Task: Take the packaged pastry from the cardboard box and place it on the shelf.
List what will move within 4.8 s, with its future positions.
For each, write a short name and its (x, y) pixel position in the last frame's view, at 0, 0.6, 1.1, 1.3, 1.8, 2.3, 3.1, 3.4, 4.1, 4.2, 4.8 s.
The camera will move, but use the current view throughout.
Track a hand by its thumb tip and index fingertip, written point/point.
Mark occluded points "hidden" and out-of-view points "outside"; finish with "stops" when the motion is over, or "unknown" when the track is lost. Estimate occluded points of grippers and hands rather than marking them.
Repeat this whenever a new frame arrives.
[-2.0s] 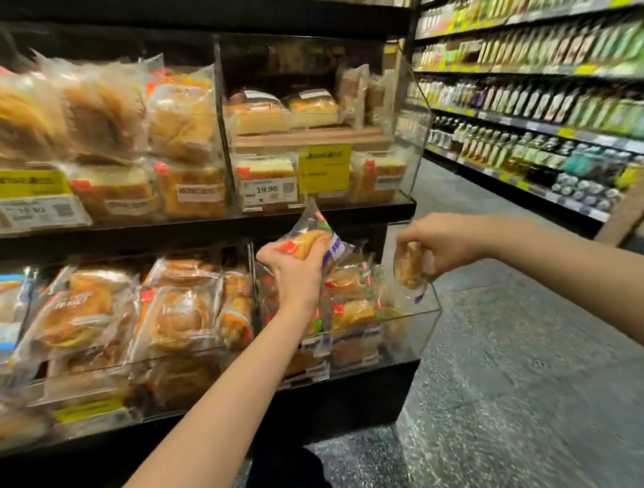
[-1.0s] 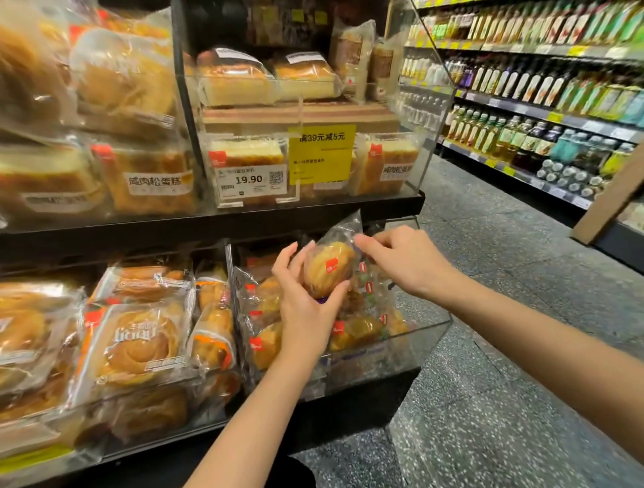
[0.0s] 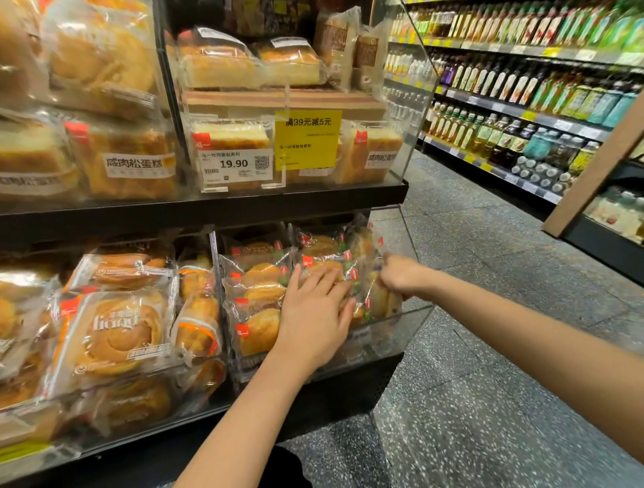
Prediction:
left hand: (356, 296)/(350, 283) (306, 318)/(325, 306) outside outside outside outside outside outside outside outside outside
right hand: (386, 277)/(380, 277) (331, 240)/(316, 249) outside outside outside outside outside outside outside outside outside

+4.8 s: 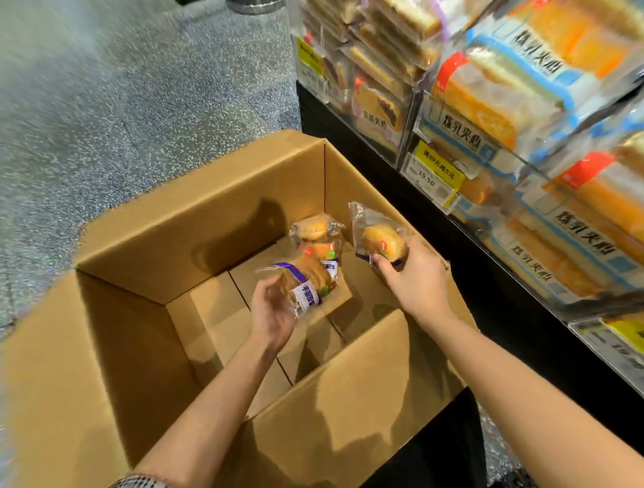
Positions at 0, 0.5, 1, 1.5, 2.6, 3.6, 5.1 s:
packaged round pastry: (381, 240) (525, 260) hidden hidden outside hidden hidden
packaged round pastry: (302, 282) (393, 262) outside hidden hidden hidden hidden
left hand: (287, 273)/(301, 271) (379, 258)/(412, 260) outside unknown
right hand: (376, 252)/(398, 241) (500, 281)/(533, 269) unknown

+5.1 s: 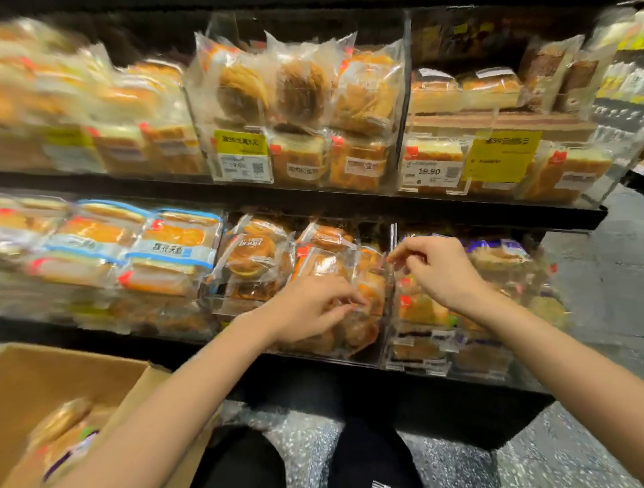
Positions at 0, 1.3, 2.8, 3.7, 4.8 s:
packaged round pastry: (68, 453) (56, 451) (82, 410) (70, 408) (359, 300)
packaged round pastry: (60, 421) (60, 421) (63, 423) outside (298, 307)
left hand: (349, 307)/(364, 304) (40, 471)/outside (62, 433)/(56, 421) outside (307, 302)/(293, 284)
right hand: (415, 259)/(389, 264) (75, 419)/(83, 424) (77, 428)/(89, 388) (58, 431)/(68, 388) (341, 354)/(344, 248)

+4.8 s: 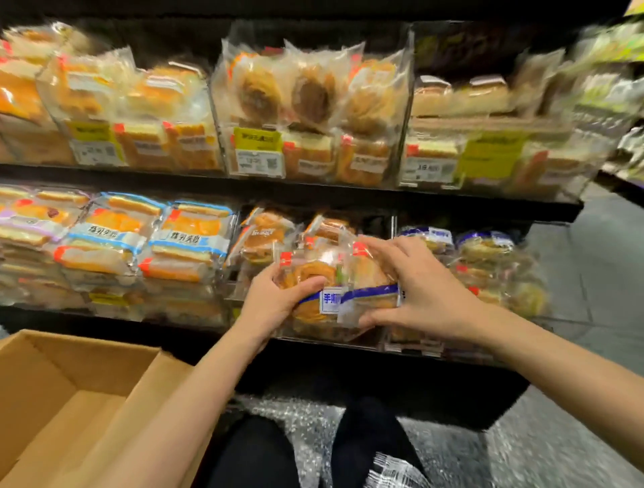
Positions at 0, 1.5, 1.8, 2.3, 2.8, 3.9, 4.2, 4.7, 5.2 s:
packaged round pastry: (368, 282) (483, 254) (481, 271) (482, 270) (498, 271) stops
packaged round pastry: (314, 287) (444, 259) (442, 262) (442, 264) (427, 260) stops
left hand: (324, 281)/(310, 266) (478, 228)/(474, 248) (471, 270)/(458, 236) (464, 269)/(453, 237) (386, 227)/(392, 210) (281, 238)/(268, 216) (219, 224)/(219, 208) (114, 223)/(113, 210) (139, 231)/(136, 212)
right hand: (356, 323)/(358, 233) (478, 285)/(475, 210) (473, 304)/(465, 238) (476, 311)/(464, 238) (447, 239)/(440, 217) (295, 246)/(311, 215) (246, 230)/(243, 202) (137, 243)/(150, 220) (134, 246)/(146, 218)

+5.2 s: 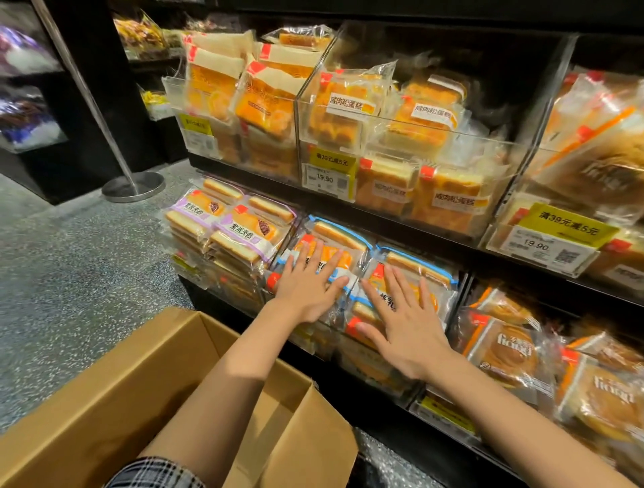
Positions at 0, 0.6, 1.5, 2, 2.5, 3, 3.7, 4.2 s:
left hand: (344, 276)/(339, 248) (226, 230)/(219, 213) (191, 206)/(188, 191) (353, 248)/(364, 247) outside unknown
right hand: (360, 317)/(363, 272) (274, 263)/(280, 224) (221, 254)/(220, 212) (378, 273)/(368, 254) outside unknown

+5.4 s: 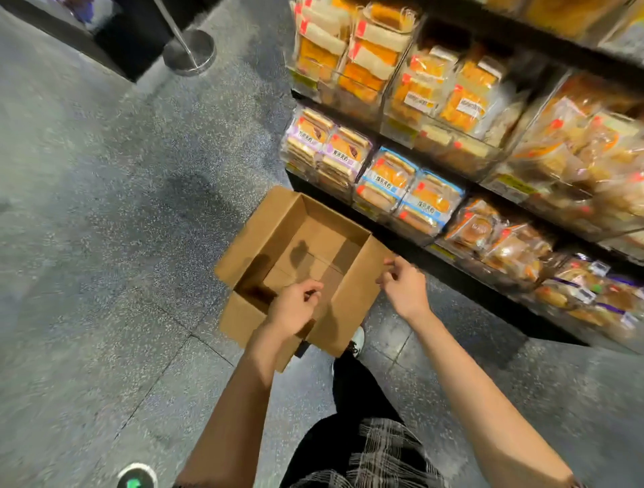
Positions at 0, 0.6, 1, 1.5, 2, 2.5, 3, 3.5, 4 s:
left hand: (317, 294)/(324, 285) (249, 287)/(250, 284) (244, 290)/(235, 268) (243, 281)/(240, 279) (244, 301)/(236, 302) (369, 442)/(362, 440) outside outside outside
right hand: (387, 276)/(378, 266) (316, 313)/(324, 310) (301, 323)/(326, 317) (317, 326)/(326, 324) (336, 396)/(343, 386) outside outside outside outside

